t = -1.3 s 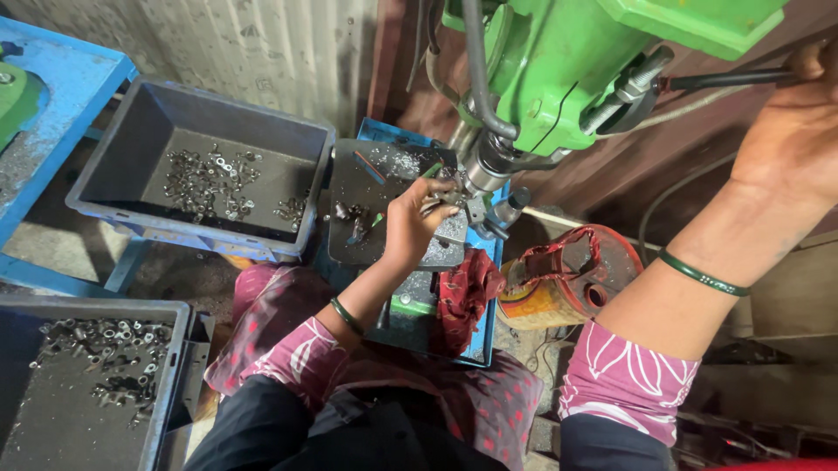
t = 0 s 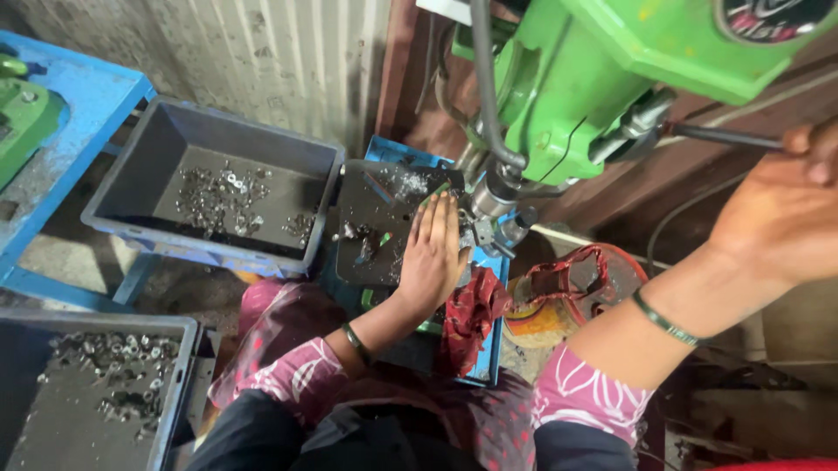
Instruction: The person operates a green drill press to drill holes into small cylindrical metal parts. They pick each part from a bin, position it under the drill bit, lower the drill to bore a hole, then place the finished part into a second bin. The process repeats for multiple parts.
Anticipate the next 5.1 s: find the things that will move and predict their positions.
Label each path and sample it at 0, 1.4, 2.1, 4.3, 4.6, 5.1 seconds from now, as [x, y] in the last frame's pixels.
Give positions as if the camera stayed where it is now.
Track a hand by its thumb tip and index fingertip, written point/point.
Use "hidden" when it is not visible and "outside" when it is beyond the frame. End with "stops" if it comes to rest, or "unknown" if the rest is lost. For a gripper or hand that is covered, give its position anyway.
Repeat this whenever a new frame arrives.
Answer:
black drill press feed lever: [740, 139] [714, 215] [750, 94] hidden hidden hidden
left hand: [468, 247]/[448, 196] [459, 250]/[453, 202] [446, 219]/[442, 227] [405, 209]/[407, 196] [360, 231]/[345, 219] [442, 230]/[442, 210]
right hand: outside/[820, 199] [834, 313]/[755, 287] outside unknown

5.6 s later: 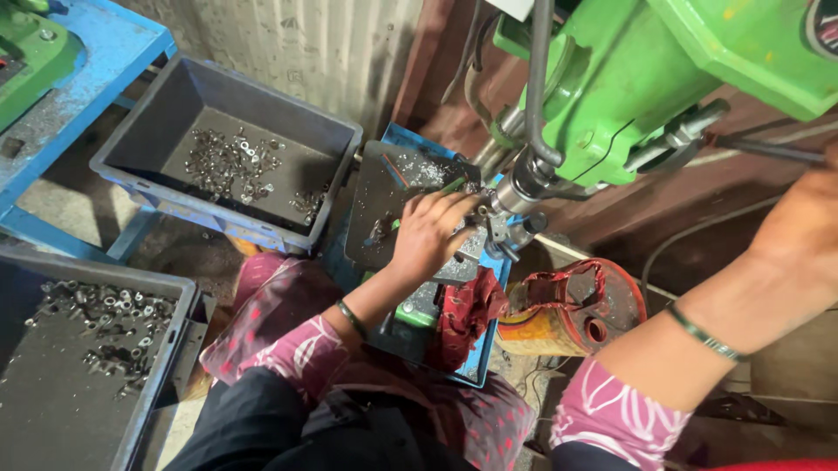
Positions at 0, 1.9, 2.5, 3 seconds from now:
left hand: [472, 231]/[476, 199] [452, 210]/[447, 206] [471, 231]/[464, 218] [465, 230]/[473, 190]

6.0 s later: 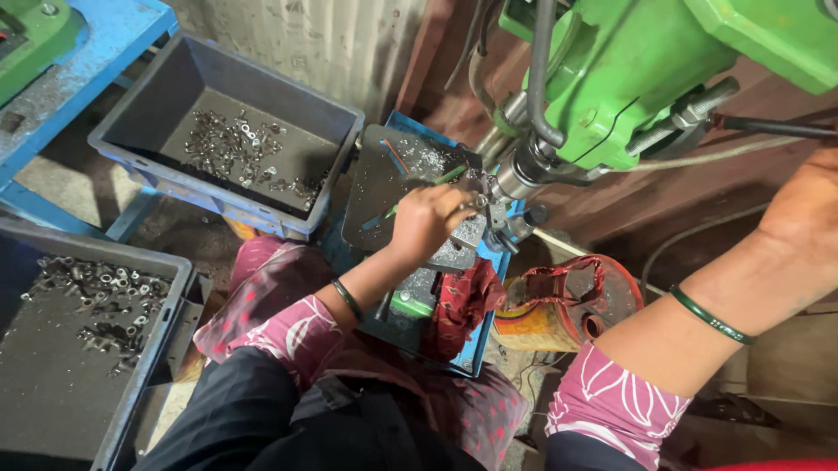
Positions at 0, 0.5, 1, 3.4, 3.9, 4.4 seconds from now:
black drill press feed lever: hidden hidden [783, 148] [783, 168] [800, 109] [797, 110]
left hand: [474, 214]/[471, 199] [470, 212]/[465, 198] [478, 213]/[472, 198] [473, 193]/[462, 201] [463, 195]/[453, 194] [456, 199]/[452, 191]

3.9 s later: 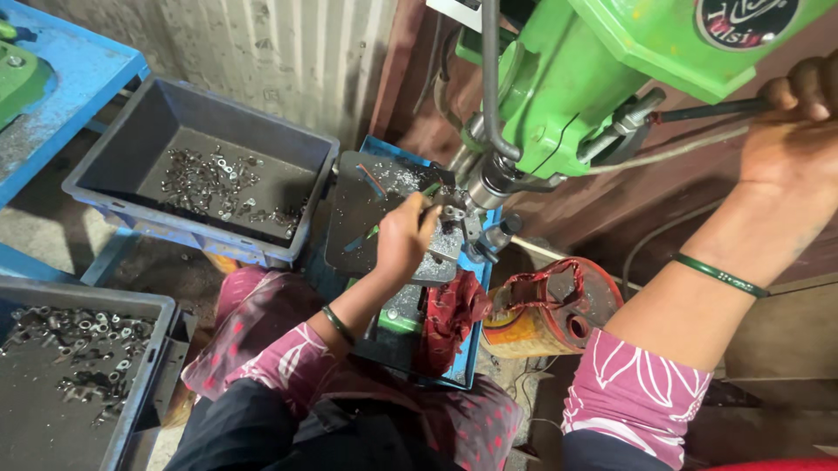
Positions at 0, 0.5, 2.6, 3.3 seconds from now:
black drill press feed lever: [727, 109] [725, 110] hidden [710, 186]
left hand: [438, 209]/[428, 209] [431, 214]/[428, 206] [433, 246]/[441, 210] [421, 228]/[423, 200]

